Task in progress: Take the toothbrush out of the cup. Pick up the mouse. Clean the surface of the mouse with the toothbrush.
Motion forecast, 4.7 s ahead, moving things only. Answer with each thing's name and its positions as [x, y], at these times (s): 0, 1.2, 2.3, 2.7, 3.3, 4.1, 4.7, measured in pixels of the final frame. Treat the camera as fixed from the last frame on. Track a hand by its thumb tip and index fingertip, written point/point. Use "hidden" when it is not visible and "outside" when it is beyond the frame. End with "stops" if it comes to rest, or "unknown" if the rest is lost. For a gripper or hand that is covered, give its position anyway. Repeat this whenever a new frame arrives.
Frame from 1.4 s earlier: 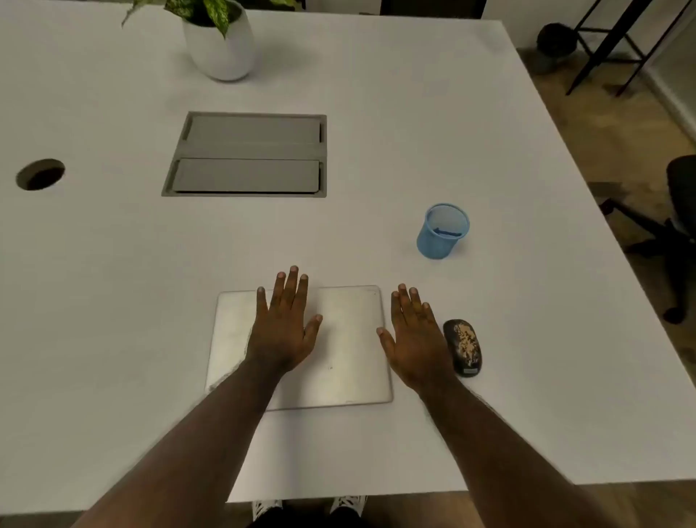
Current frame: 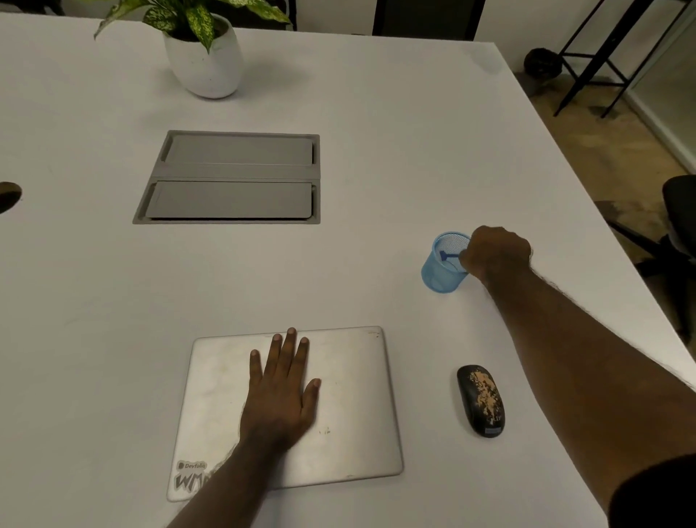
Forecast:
small blue toothbrush: [452, 256] [518, 373] outside outside hidden hidden hidden
black computer mouse: [481, 401] [482, 400] outside outside outside outside outside
left hand: [312, 382]/[302, 343] [462, 397]/[468, 394] outside outside outside outside outside
right hand: [469, 254]/[481, 247] [522, 400]/[507, 393] outside outside unknown

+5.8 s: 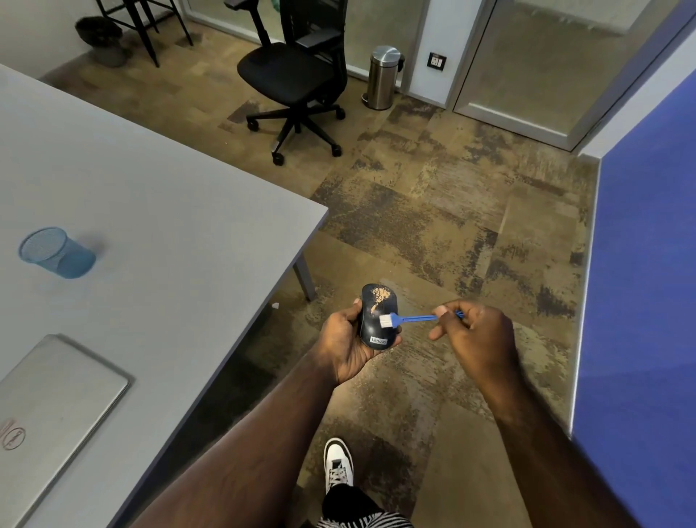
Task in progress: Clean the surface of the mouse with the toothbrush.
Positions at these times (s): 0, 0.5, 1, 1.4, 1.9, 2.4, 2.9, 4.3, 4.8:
small blue toothbrush: [415, 319] [432, 313] [415, 305] [427, 298] [417, 297] [413, 288] [417, 294] [400, 331] [423, 318]
black computer mouse: [378, 316] [378, 318] [382, 321] [381, 323] [385, 326] [386, 326] [387, 327] [380, 320] [373, 318]
left hand: [360, 304]/[388, 310] [358, 306]/[386, 311] [363, 308]/[392, 314] [362, 312]/[390, 317] [365, 313]/[393, 319] [366, 312]/[393, 321] [369, 313]/[397, 322] [363, 307]/[391, 315] [356, 306]/[381, 309]
right hand: [443, 308]/[435, 317] [461, 305]/[451, 315] [438, 295]/[430, 299] [450, 287]/[442, 292] [440, 284]/[435, 288] [433, 277]/[429, 280] [437, 284]/[431, 290] [423, 322]/[413, 321] [446, 314]/[439, 317]

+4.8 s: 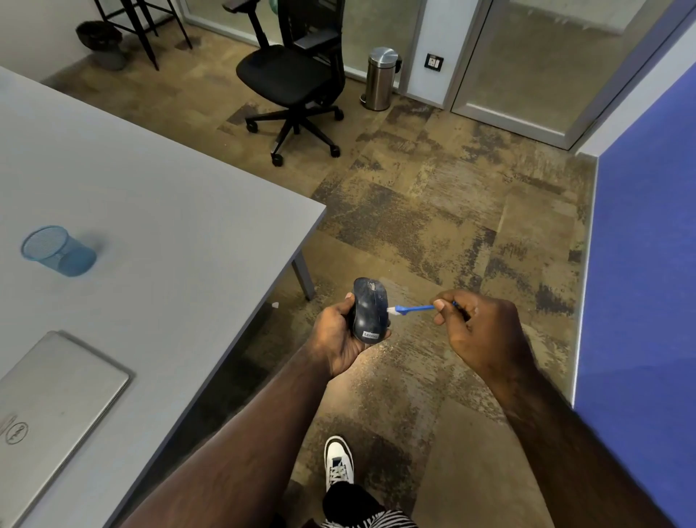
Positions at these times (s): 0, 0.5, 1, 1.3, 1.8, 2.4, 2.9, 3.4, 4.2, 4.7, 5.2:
small blue toothbrush: [418, 308] [412, 292] [400, 327] [402, 325] [406, 304] [403, 294] [405, 291] [410, 287] [393, 336] [400, 322] [420, 289]
right hand: [440, 304]/[433, 307] [436, 285]/[430, 288] [419, 312]/[412, 316] [424, 313]/[415, 316] [430, 294]/[423, 297] [424, 284]/[417, 287] [425, 282]/[418, 285] [429, 279]/[423, 281] [411, 320]/[407, 327] [423, 316]/[415, 317] [444, 283]/[436, 281]

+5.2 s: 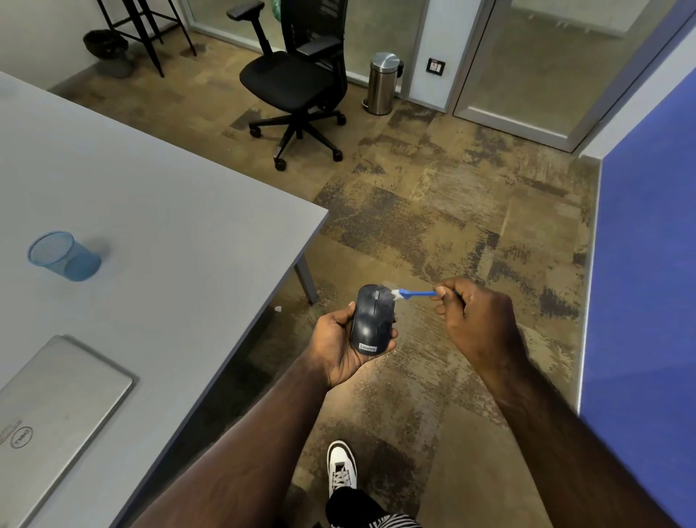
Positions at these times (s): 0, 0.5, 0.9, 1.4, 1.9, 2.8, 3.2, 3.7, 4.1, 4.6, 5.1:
small blue toothbrush: [421, 294] [406, 303] [415, 292] [412, 316] [418, 298] [396, 310] [403, 317] [410, 309] [420, 294] [412, 283] [399, 290]
left hand: [355, 307]/[388, 312] [356, 308]/[388, 315] [358, 308]/[390, 314] [356, 304]/[389, 309] [357, 306]/[391, 312] [356, 306]/[381, 305] [351, 303]/[378, 301] [352, 301]/[381, 299] [356, 306]/[390, 310] stops
right hand: [445, 288]/[437, 286] [428, 287]/[422, 291] [438, 279]/[430, 281] [439, 304]/[431, 307] [442, 293]/[433, 292] [418, 299]/[411, 303] [428, 310]/[418, 310] [438, 308]/[428, 305] [446, 292]/[437, 291] [435, 278]/[428, 276] [422, 285]/[414, 283]

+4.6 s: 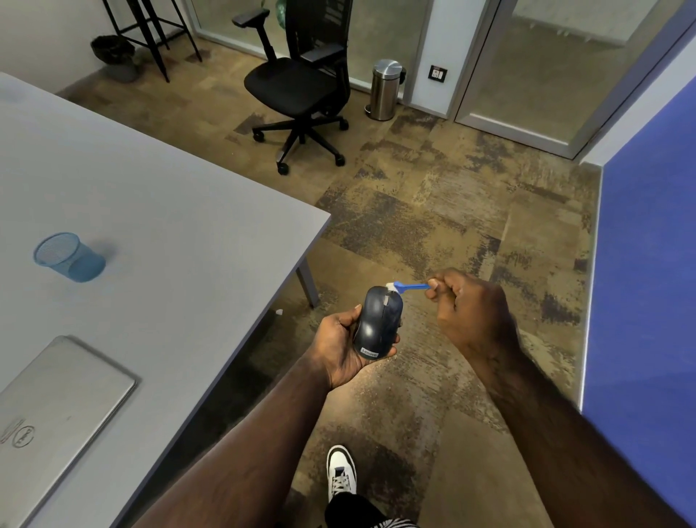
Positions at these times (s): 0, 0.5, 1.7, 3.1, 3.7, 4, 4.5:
small blue toothbrush: [414, 286] [401, 293] [392, 343] [399, 305] [377, 291] [393, 285] [290, 257]
black computer mouse: [378, 322] [379, 324] [372, 326] [373, 324] [362, 321] [347, 316] [245, 312]
left hand: [362, 311]/[392, 317] [364, 313]/[387, 316] [361, 316]/[380, 314] [356, 315]/[390, 317] [343, 312]/[372, 311] [327, 309]/[358, 307] [242, 307]/[255, 299]
right hand: [437, 281]/[430, 280] [424, 288]/[416, 286] [415, 332]/[406, 333] [424, 303]/[416, 298] [400, 288]/[394, 287] [411, 276]/[409, 276] [308, 269]/[299, 275]

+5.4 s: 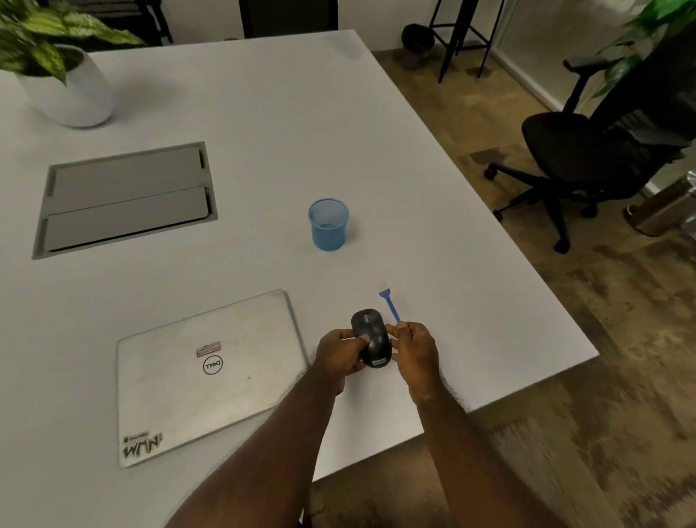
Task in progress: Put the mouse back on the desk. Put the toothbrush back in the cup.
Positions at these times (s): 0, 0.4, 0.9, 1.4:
small blue toothbrush: [391, 306] [380, 306] [381, 305] [348, 216]
left hand: [364, 338]/[362, 336] [360, 334]/[355, 334] [338, 322]/[331, 317] [243, 338]/[232, 316]
right hand: [399, 324]/[392, 326] [387, 320]/[380, 324] [396, 318]/[391, 319] [365, 216]/[360, 218]

